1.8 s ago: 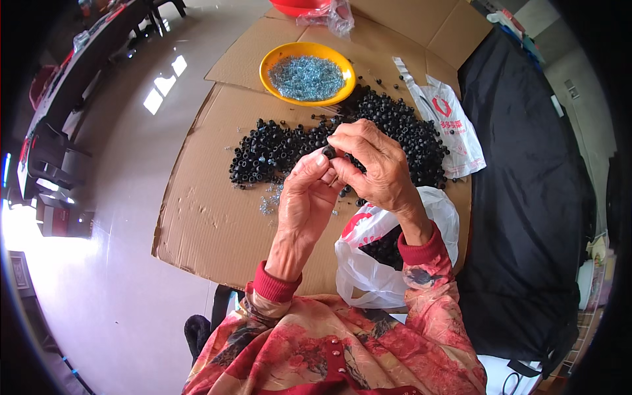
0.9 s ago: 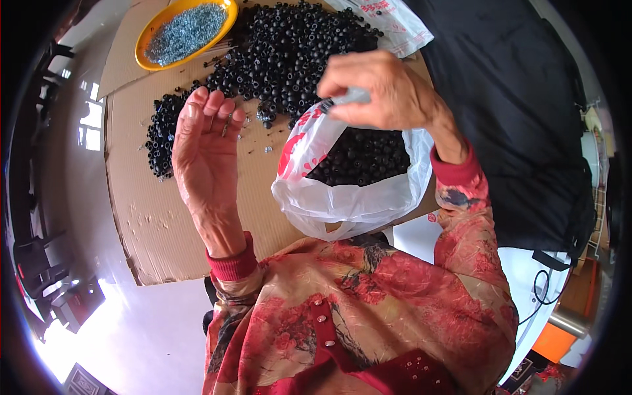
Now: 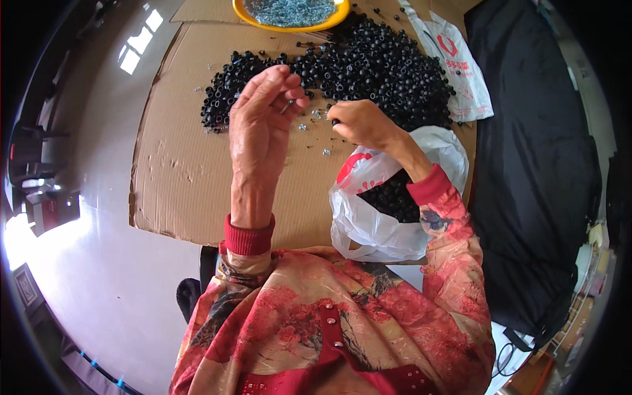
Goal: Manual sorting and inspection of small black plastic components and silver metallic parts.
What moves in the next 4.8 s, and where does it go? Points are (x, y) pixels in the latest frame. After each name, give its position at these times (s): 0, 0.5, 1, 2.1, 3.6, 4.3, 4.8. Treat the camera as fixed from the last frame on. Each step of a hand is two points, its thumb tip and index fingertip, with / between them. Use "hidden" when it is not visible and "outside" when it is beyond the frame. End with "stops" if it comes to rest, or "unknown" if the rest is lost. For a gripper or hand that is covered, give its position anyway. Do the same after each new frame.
black plastic cap: (336, 122) (337, 79) (317, 93) (303, 87) (273, 81) (301, 82) (300, 82)
left hand: (272, 76)/(284, 69) (323, 85)/(334, 79) (307, 96)/(315, 89) (291, 86)/(306, 81) (262, 81)/(272, 77) (284, 85)/(304, 69) (286, 86)/(301, 72)
right hand: (340, 126)/(340, 122) (340, 85)/(342, 70) (334, 89)/(324, 68) (336, 87)/(345, 81) (319, 112)/(322, 108) (317, 82)/(317, 73) (311, 85)/(315, 69)

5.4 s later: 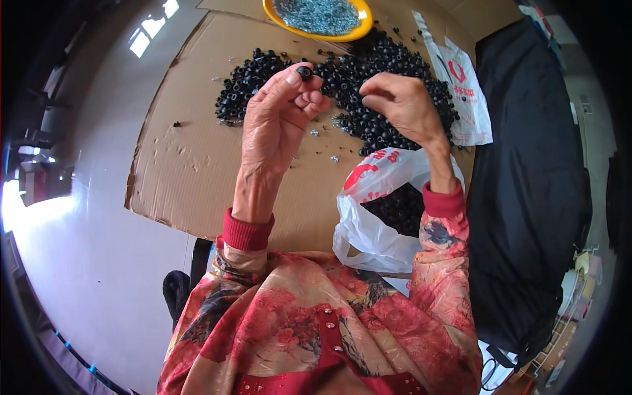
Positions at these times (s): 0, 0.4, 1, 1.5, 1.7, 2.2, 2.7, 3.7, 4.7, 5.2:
black plastic cap: (304, 73) (308, 76) (306, 76) (316, 83) (342, 88) (339, 85) (344, 83) (346, 79) (355, 86) (358, 85)
left hand: (288, 75)/(305, 66) (294, 78)/(308, 71) (293, 78)/(307, 70) (302, 82)/(319, 76) (329, 88)/(342, 81) (323, 84)/(343, 76) (325, 85)/(341, 73) (330, 81)/(343, 73) (339, 89)/(351, 77) (341, 86)/(357, 77)
right hand: (368, 98)/(367, 92) (359, 129)/(358, 128) (345, 113)/(346, 114) (359, 95)/(359, 86) (366, 93)/(366, 84) (359, 86)/(355, 76) (357, 81)/(353, 70) (358, 75)/(353, 66) (374, 79)/(370, 70) (378, 82)/(376, 73)

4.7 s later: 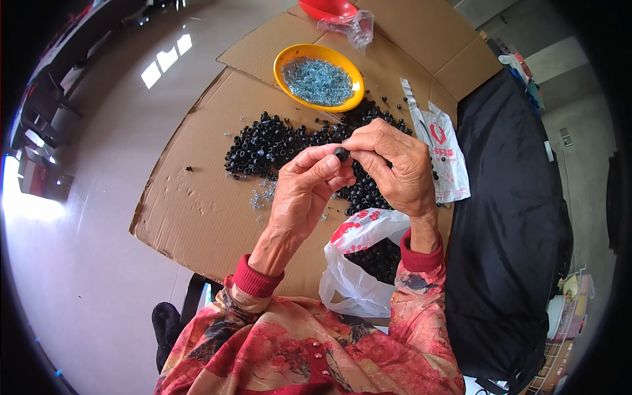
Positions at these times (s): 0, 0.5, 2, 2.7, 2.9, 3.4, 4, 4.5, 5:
small black plastic plunger: hidden hidden (355, 160) (351, 155) (355, 155) (349, 155) stops
right hand: (355, 150)/(352, 143) (358, 152)/(356, 146) (360, 160)/(357, 155) (356, 157)/(356, 151) (359, 159)/(359, 152) (355, 155)/(352, 148) (356, 148)/(357, 145) (355, 150)/(348, 142) (352, 155)/(352, 150)

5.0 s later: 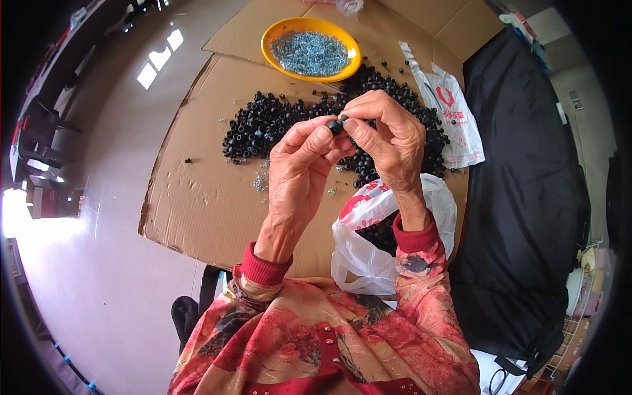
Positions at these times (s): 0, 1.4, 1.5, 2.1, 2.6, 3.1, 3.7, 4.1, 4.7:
black plastic cap: (335, 127) (333, 124) (333, 125) (330, 133) (394, 189) hidden hidden hidden hidden
left hand: (320, 130)/(329, 117) (316, 124)/(327, 113) (318, 125)/(329, 115) (318, 133)/(326, 125) (328, 126)/(338, 121) (287, 141)/(291, 138) (189, 160)/(187, 151) (287, 182)/(291, 175) (320, 196)/(319, 187)
right hand: (349, 121)/(349, 115) (341, 130)/(344, 119) (340, 131)/(342, 119) (334, 142)/(337, 131) (400, 194)/(404, 185) (402, 149)/(421, 110) (351, 163)/(351, 160) (347, 166)/(346, 166) (339, 143)/(339, 139)

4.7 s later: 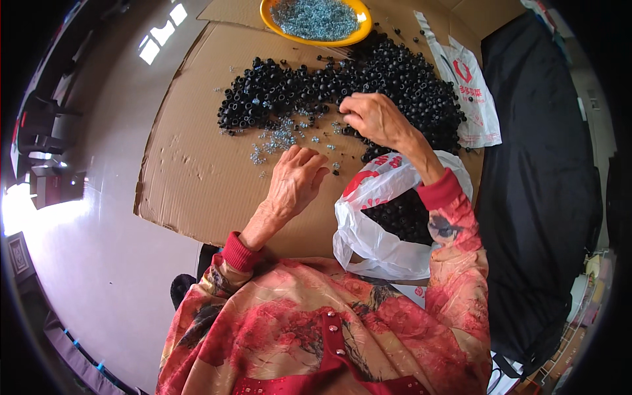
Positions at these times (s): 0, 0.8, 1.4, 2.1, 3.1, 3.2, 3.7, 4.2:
black plastic cap: hidden (351, 89) (335, 81) (272, 71) (310, 83) (321, 85) (330, 92) (330, 88)
left hand: (325, 172)/(325, 162) (320, 88)/(342, 92) (312, 79)/(337, 76) (255, 78)/(277, 70) (291, 86)/(312, 79) (304, 86)/(323, 78) (317, 95)/(330, 83) (314, 91)/(331, 83)
right hand: (348, 115)/(348, 111) (356, 103)/(354, 81) (370, 92)/(369, 55) (342, 117)/(344, 115) (353, 95)/(356, 92) (356, 83)/(358, 77) (340, 92)/(344, 84) (337, 89)/(335, 77)

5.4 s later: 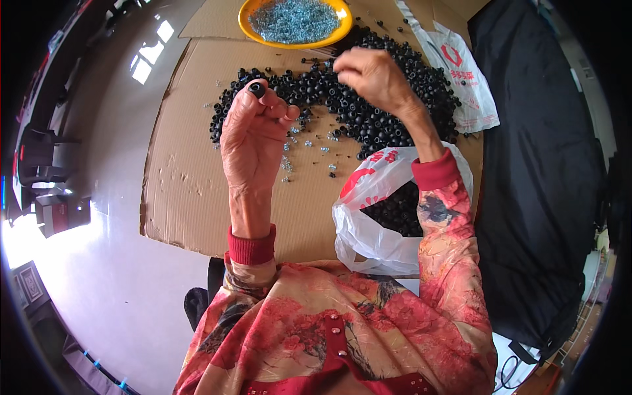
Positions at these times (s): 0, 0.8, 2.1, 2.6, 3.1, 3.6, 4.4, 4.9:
black plastic cap: (257, 90) (253, 88) (238, 86) (244, 86) (302, 94) (305, 95) (316, 99) (319, 98)
left hand: (241, 99)/(259, 84) (236, 98)/(255, 81) (227, 95)/(240, 84) (231, 93)/(244, 80) (289, 102)/(302, 86) (294, 100)/(307, 86) (305, 105)/(313, 90) (307, 105)/(315, 92)
right hand: (340, 72)/(340, 68) (347, 119)/(344, 118) (293, 129)/(296, 128) (298, 119)/(299, 116) (332, 97)/(325, 80) (326, 95)/(321, 79) (328, 97)/(313, 83) (324, 90)/(317, 81)

